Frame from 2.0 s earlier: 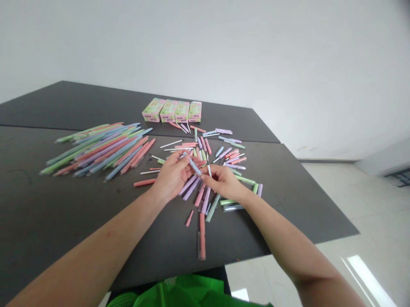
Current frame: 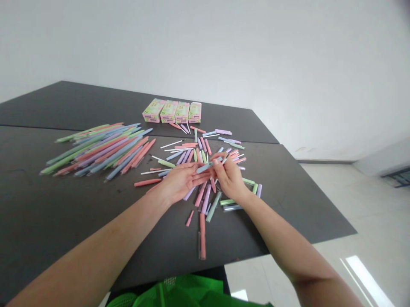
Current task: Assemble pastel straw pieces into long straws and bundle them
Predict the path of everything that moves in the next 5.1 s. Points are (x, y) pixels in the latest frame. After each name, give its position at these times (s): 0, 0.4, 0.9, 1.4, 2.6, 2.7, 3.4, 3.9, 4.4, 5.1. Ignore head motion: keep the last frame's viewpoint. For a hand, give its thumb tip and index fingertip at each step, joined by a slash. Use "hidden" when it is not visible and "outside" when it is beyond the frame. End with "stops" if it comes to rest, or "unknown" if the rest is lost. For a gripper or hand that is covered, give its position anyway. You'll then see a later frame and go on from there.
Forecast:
light blue pen barrel: (205, 168) (209, 164) (220, 158) (214, 162) (228, 164) (209, 169) (214, 165) (221, 161) (209, 160) (198, 162)
thin white refill: (224, 162) (223, 164) (223, 171) (222, 168) (218, 176) (218, 175) (217, 170) (216, 166) (217, 165) (214, 174)
left hand: (202, 168)/(206, 166) (201, 168)/(205, 164) (208, 169)/(209, 170) (210, 171)/(210, 176) (206, 173)/(210, 172) (207, 177)/(210, 176) (209, 172)/(210, 171) (204, 162)/(203, 168) (202, 160)/(202, 165) (196, 156)/(195, 156)
right hand: (215, 162)/(212, 161) (219, 154)/(216, 159) (224, 146)/(227, 163) (226, 150)/(221, 159) (227, 167)/(226, 162) (216, 167)/(215, 163) (220, 157)/(218, 160) (225, 149)/(224, 159) (220, 151)/(221, 161) (207, 162)/(206, 171)

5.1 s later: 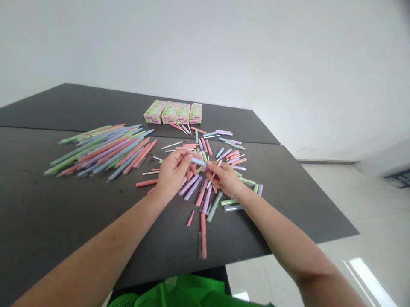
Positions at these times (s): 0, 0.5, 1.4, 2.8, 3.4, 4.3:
light blue pen barrel: (199, 162) (199, 162) (200, 168) (194, 164) (202, 167) (202, 171)
thin white refill: (214, 174) (213, 176) (207, 185) (205, 178) (217, 161) (210, 166)
left hand: (196, 156)/(196, 156) (194, 155)/(198, 152) (195, 154)/(199, 158) (197, 159)/(193, 150) (205, 170)/(210, 163) (205, 173)/(211, 167)
right hand: (207, 162)/(207, 171) (206, 161)/(206, 173) (202, 167)/(199, 178) (210, 159)/(204, 172) (227, 149)/(221, 161) (215, 155)/(205, 161)

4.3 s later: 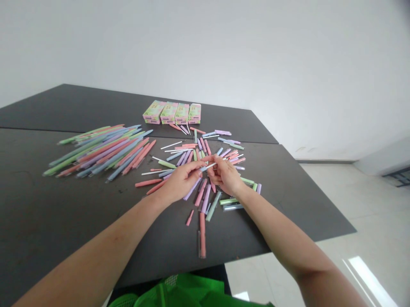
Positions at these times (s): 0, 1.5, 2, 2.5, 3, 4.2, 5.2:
light blue pen barrel: (201, 171) hidden hidden hidden hidden hidden (192, 180)
thin white refill: (209, 166) (201, 153) (202, 154) (205, 158) (205, 157) (207, 161) (211, 164)
left hand: (204, 173)/(210, 166) (194, 161)/(198, 164) (194, 161)/(199, 165) (200, 165)/(201, 169) (198, 164)/(200, 169) (199, 167)/(200, 171) (202, 174)/(209, 172)
right hand: (214, 155)/(203, 161) (209, 168)/(212, 168) (216, 168)/(217, 169) (226, 158)/(226, 149) (225, 151)/(226, 149) (225, 153)/(223, 153) (222, 157)/(219, 156)

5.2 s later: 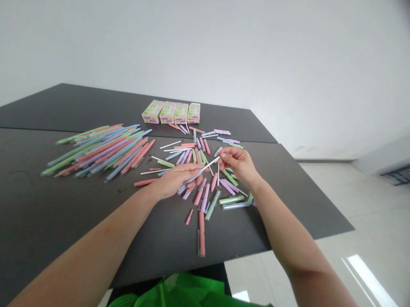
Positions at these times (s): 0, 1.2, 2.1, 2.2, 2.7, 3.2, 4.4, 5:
light blue pen barrel: (191, 179) (187, 171) hidden hidden hidden hidden hidden hidden
thin white refill: (211, 163) (202, 154) (203, 155) (203, 156) (207, 160) (207, 161) (203, 165) (201, 168)
light blue tapered pen piece: (229, 141) (228, 141) (228, 136) (234, 138) (235, 143) (233, 145) (216, 158) (214, 162)
left hand: (202, 173)/(208, 171) (197, 163)/(199, 169) (197, 164)/(199, 168) (198, 165)/(199, 169) (199, 169)/(202, 170) (198, 169)/(202, 169) (201, 171)/(206, 167) (200, 171)/(206, 166)
right hand: (221, 156)/(218, 155) (234, 148)/(228, 146) (226, 139)/(226, 141) (232, 138)/(232, 140) (234, 145)/(233, 144) (232, 146)/(231, 145) (214, 162)/(214, 158) (211, 164)/(211, 162)

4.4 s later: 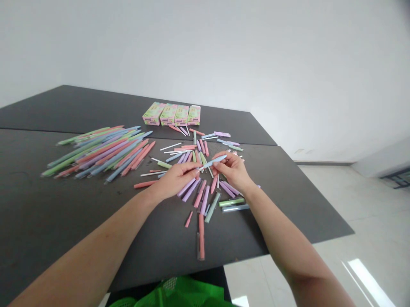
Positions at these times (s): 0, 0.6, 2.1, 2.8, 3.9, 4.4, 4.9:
light blue pen barrel: hidden hidden hidden hidden (192, 168) (194, 167) (203, 167)
thin white refill: (203, 167) (201, 170) (207, 163) (222, 159) (215, 194) (213, 194) (208, 180)
light blue tapered pen piece: (216, 160) (213, 164) (234, 156) (240, 154) (215, 175) (214, 172) (222, 163)
left hand: (201, 173)/(206, 169) (200, 173)/(206, 168) (200, 172)/(205, 170) (200, 171)/(204, 171) (191, 156)/(194, 157) (191, 157)/(194, 159) (198, 167)/(202, 166)
right hand: (214, 164)/(213, 161) (211, 167)/(211, 165) (223, 155)/(218, 154) (233, 145)/(231, 153) (199, 181)/(200, 183) (202, 177)/(202, 178) (206, 166)/(206, 164)

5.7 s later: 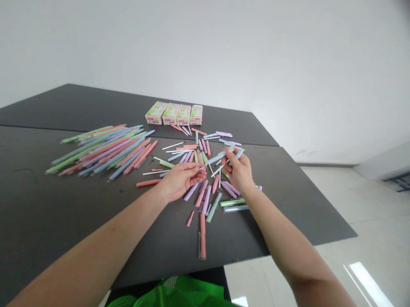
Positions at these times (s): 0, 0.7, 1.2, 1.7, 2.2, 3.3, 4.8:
light blue pen barrel: (217, 158) (218, 156) (214, 159) (209, 160) (204, 158) (201, 164) (200, 168)
thin white refill: (218, 171) (218, 170) (216, 170) (211, 170) (210, 175) (206, 189) (219, 157)
light blue tapered pen piece: (238, 156) (239, 156) (233, 159) (227, 161) (224, 161) (213, 172) (242, 155)
left hand: (200, 170)/(205, 167) (199, 164)/(204, 165) (202, 160)/(202, 162) (201, 160)/(198, 164) (198, 160)/(197, 157) (196, 157)/(199, 155) (205, 168)/(206, 173)
right hand: (227, 149)/(225, 154) (228, 149)/(227, 153) (225, 151)/(223, 155) (219, 154)/(218, 159) (214, 158)/(216, 160) (204, 166)/(203, 174) (234, 147)/(231, 149)

